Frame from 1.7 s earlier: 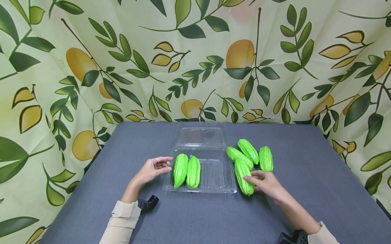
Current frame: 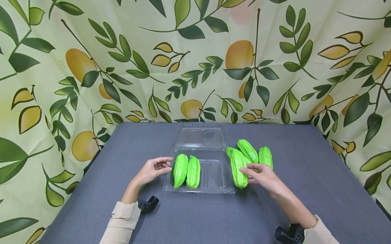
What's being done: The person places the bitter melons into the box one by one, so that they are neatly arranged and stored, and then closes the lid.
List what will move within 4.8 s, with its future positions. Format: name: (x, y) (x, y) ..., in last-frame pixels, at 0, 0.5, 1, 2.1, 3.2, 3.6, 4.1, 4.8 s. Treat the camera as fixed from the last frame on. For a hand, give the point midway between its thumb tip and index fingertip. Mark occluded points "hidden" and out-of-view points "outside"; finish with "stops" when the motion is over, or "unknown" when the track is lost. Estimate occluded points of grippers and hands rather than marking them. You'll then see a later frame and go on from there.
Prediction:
green bitter melon: (239, 169) (234, 169) (228, 168) (215, 166) (208, 168) (209, 170) stops
right hand: (247, 169) (241, 169) (235, 169) (222, 167) (214, 169) (213, 171) stops

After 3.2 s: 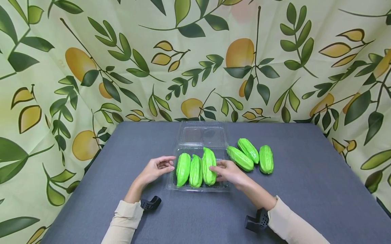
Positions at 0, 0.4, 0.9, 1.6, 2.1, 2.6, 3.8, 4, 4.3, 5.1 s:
right hand: (214, 168) (213, 169) (213, 171) (212, 171) (213, 170) (217, 168) (240, 155) (244, 153) (252, 151) (267, 144)

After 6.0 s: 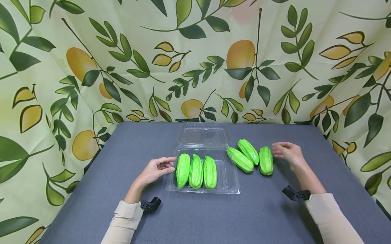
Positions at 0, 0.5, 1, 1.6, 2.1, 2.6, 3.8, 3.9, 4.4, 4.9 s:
green bitter melon: (266, 161) (266, 161) (266, 161) (266, 161) (267, 161) (268, 160) (265, 158) (264, 159) (257, 161) (253, 162)
right hand: (277, 144) (276, 147) (273, 148) (271, 150) (273, 150) (275, 148) (271, 145) (269, 146) (262, 146) (257, 148)

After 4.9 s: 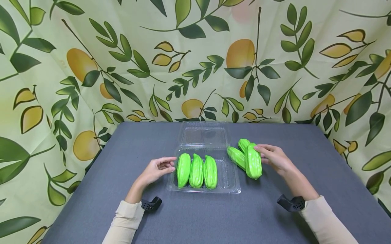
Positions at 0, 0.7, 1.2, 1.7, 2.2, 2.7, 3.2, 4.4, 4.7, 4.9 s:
green bitter melon: (253, 161) (244, 165) (238, 165) (233, 166) (228, 166) (225, 167) (225, 168) (224, 171) stops
right hand: (257, 147) (248, 150) (242, 151) (237, 151) (232, 151) (229, 153) (227, 154) (227, 159) (230, 157) (231, 154)

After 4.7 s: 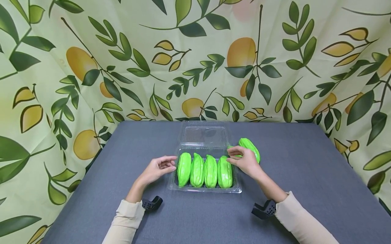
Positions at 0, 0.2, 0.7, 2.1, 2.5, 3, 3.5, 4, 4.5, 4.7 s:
right hand: (230, 156) (231, 154) (238, 149) (251, 140) (255, 139) (254, 144) (252, 145) (252, 146) (256, 144) (258, 143)

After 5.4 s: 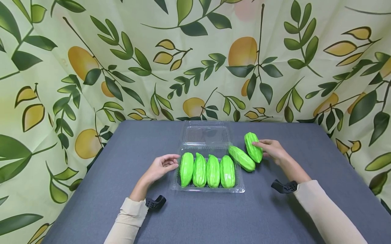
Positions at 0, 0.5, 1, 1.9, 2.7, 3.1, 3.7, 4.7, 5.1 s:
green bitter melon: (254, 148) (252, 148) (250, 150) (241, 154) (229, 157) (224, 159) (217, 161) (205, 164) (201, 164)
right hand: (259, 142) (258, 142) (255, 144) (247, 148) (235, 150) (229, 152) (222, 154) (210, 157) (205, 157)

